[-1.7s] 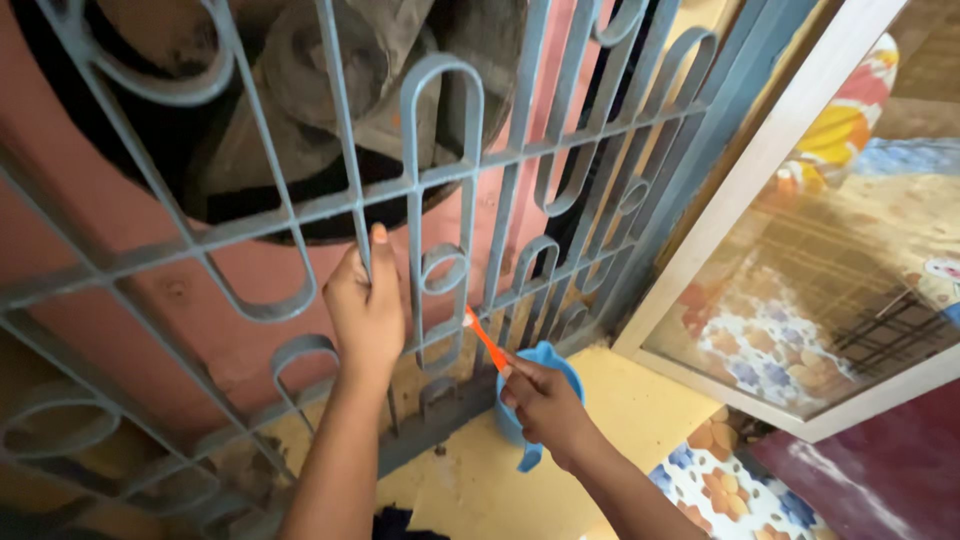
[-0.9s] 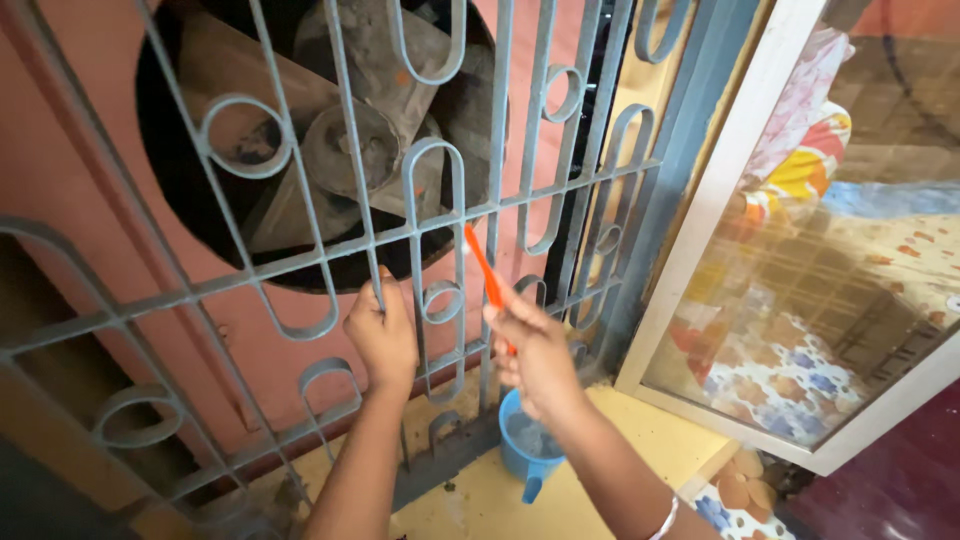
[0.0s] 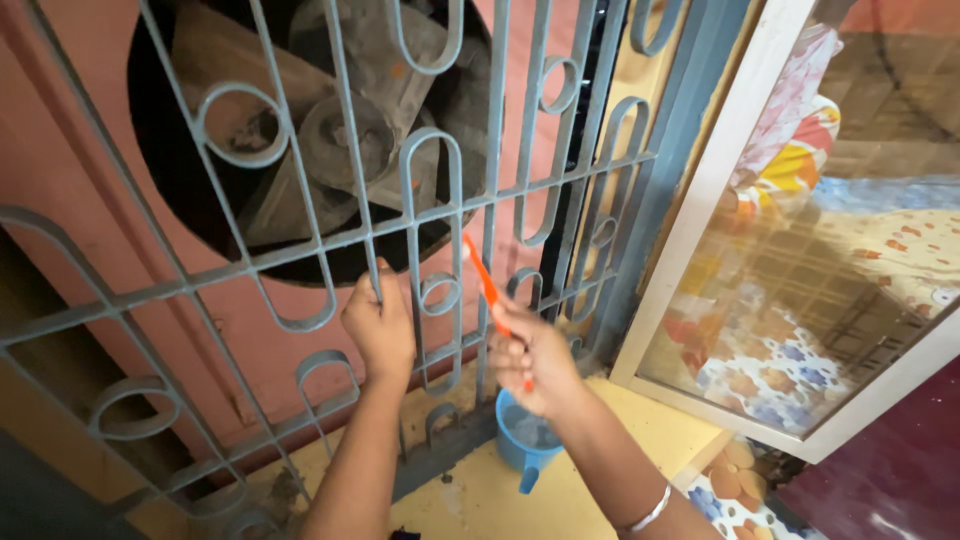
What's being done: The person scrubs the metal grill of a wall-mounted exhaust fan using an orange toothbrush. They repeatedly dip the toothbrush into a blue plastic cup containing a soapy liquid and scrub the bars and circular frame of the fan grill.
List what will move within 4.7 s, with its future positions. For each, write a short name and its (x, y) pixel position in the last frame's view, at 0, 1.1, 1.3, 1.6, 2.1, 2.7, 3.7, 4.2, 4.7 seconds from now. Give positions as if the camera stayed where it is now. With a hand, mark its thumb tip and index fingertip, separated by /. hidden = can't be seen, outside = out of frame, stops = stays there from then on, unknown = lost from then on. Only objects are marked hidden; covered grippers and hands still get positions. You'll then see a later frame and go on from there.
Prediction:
orange toothbrush: (492, 299) (504, 366) (486, 382) (460, 389) (489, 366) (455, 390) (464, 376) (475, 386) (484, 370)
left hand: (384, 265)/(396, 298) (390, 262)/(401, 287) (393, 264)/(405, 286) (391, 262)/(403, 284) (390, 264)/(401, 278) (391, 260)/(401, 289) (389, 263)/(398, 283) (386, 261)/(397, 284) (387, 265)/(397, 270)
right hand: (501, 329)/(489, 313) (501, 394)/(492, 381) (497, 399)/(492, 372) (472, 397)/(467, 368) (489, 401)/(481, 373) (473, 395)/(478, 420) (482, 394)/(474, 394) (483, 398)/(490, 407) (476, 382)/(482, 398)

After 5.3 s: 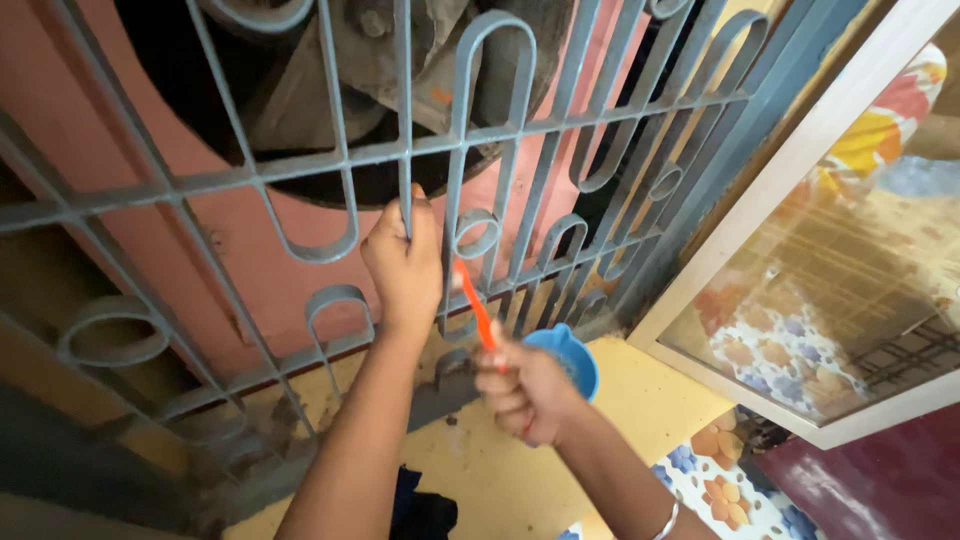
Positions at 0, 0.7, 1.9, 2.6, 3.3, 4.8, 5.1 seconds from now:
orange toothbrush: (485, 330) (478, 331) (503, 300) (492, 292) (517, 281) (498, 283) (493, 275)
left hand: (421, 200)/(430, 200) (422, 204)/(434, 214) (420, 204)/(429, 211) (419, 207)/(431, 217) stops
right hand: (499, 325)/(508, 367) (493, 325)/(502, 368) (514, 297)/(503, 335) (502, 296)/(516, 337) (523, 312)/(519, 271) (507, 291)/(491, 269) (508, 291)/(488, 268)

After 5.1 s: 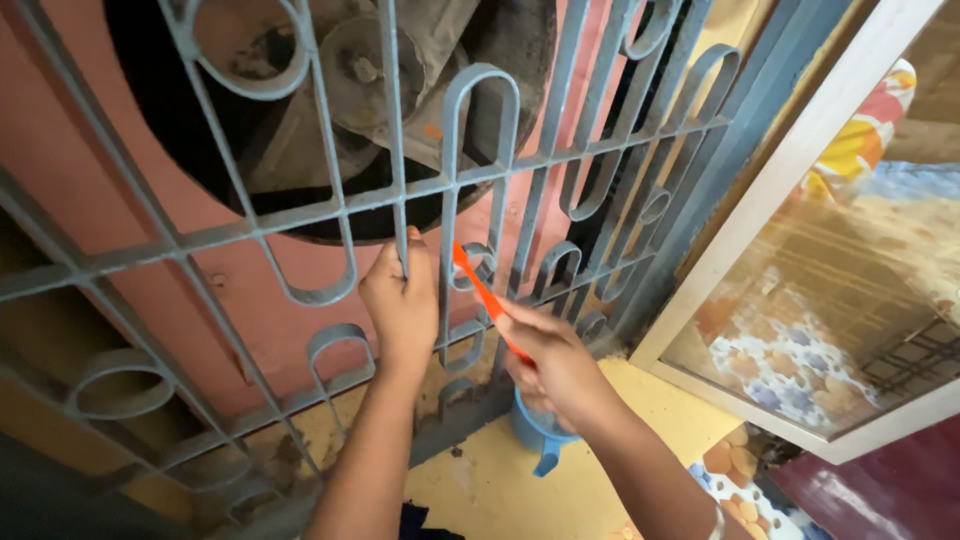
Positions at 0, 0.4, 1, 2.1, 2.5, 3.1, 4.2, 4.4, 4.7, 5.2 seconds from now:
orange toothbrush: (492, 305) (501, 321) (509, 290) (492, 301) (626, 325) (573, 389) (627, 364) (638, 372) (641, 364) (507, 289)
left hand: (416, 239)/(428, 255) (414, 233)/(420, 251) (414, 234)/(422, 261) (404, 234)/(409, 270) (411, 237)/(415, 258) (402, 231)/(404, 265) (412, 236)/(410, 270) (412, 238)/(414, 271) (413, 239)/(415, 261) (416, 239)/(419, 255)
right hand: (507, 321)/(486, 297) (509, 322)/(477, 305) (513, 306)/(497, 278) (514, 319)/(485, 301) (637, 344)/(645, 366) (587, 395)/(595, 394) (638, 371)/(629, 359) (652, 375)/(643, 365) (665, 368)/(651, 374) (523, 295)/(504, 307)

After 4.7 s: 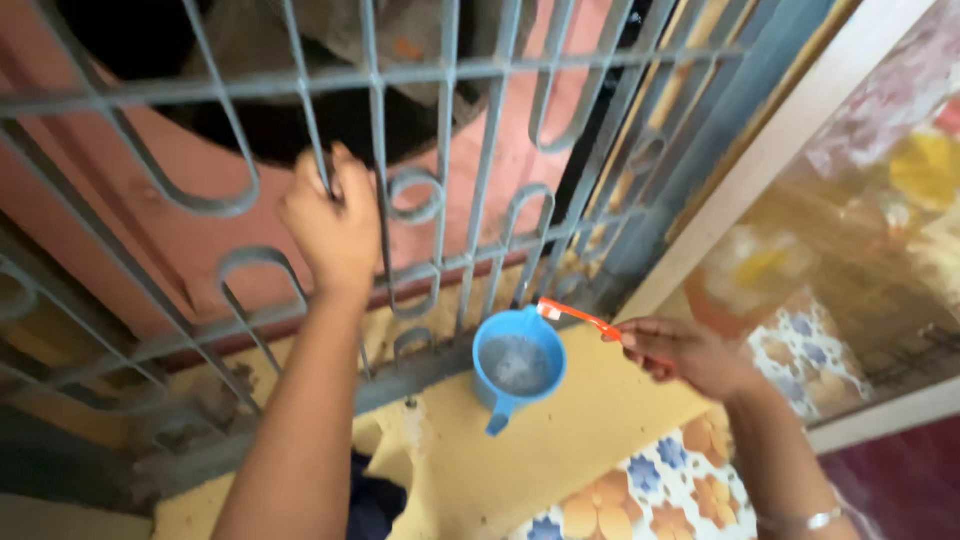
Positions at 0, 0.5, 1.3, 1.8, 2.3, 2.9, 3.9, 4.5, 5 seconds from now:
orange toothbrush: (606, 328) (451, 222) (462, 227) (454, 257) (427, 274) (452, 268) (403, 238) (437, 185) (417, 274)
left hand: (344, 150)/(348, 178) (346, 150)/(352, 171) (349, 153)/(350, 177) (341, 153)/(350, 178) (338, 150)/(342, 190) (338, 154)/(345, 180) (320, 199)/(344, 222) (321, 197)/(348, 222) (317, 195)/(340, 196)
right hand: (630, 336)/(617, 341) (466, 230)/(447, 243) (454, 241)/(452, 267) (450, 272)/(450, 290) (442, 248)/(455, 296) (442, 260)/(444, 303) (400, 235)/(421, 249) (428, 237)/(456, 266) (413, 298)/(432, 304)

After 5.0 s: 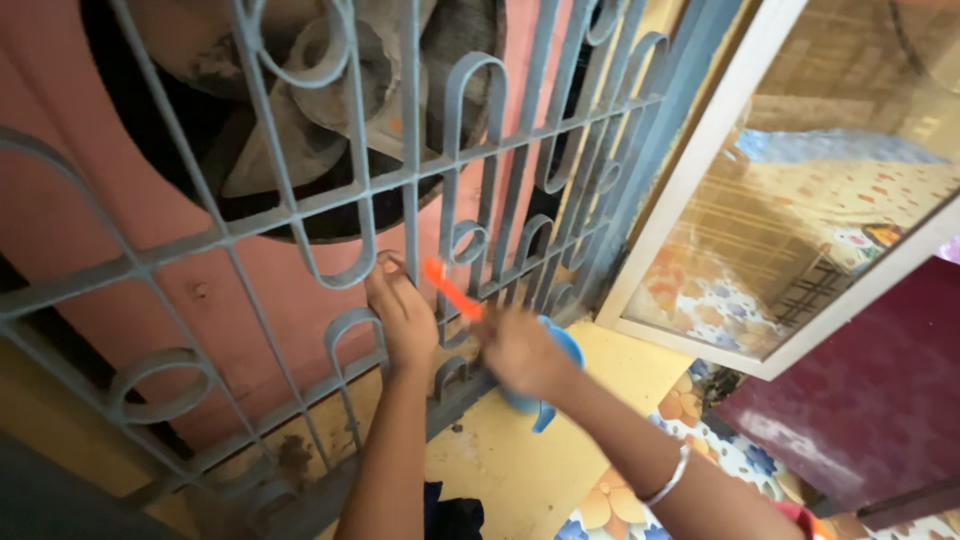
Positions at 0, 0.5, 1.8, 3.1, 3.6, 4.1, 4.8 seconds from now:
orange toothbrush: (473, 309) (465, 330) (460, 263) (465, 358) (495, 324) (485, 340) (483, 374)
left hand: (391, 264)/(401, 261) (396, 273)/(407, 258) (395, 281)/(408, 264) (400, 280)/(421, 265) (403, 284)/(423, 270) stops
right hand: (477, 329)/(487, 331) (467, 354)/(475, 355) (458, 310)/(468, 320) (462, 368)/(470, 373) (500, 338)/(494, 326) (494, 356)/(481, 328) (483, 363)/(463, 346)

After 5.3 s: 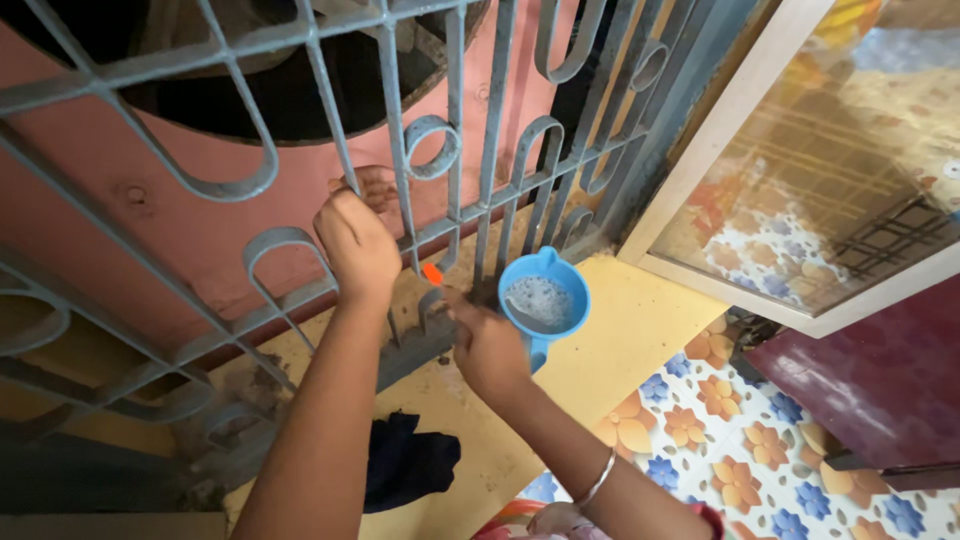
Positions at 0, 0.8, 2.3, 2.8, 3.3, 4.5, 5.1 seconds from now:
orange toothbrush: (450, 299) (468, 293) (549, 283) (624, 288) (628, 284) (468, 301) (466, 297)
right hand: (476, 311)/(454, 273) (472, 298)/(456, 280) (547, 297)/(566, 295) (639, 289)/(631, 291) (634, 292)/(623, 284) (474, 309)/(462, 313) (475, 287)/(455, 302)

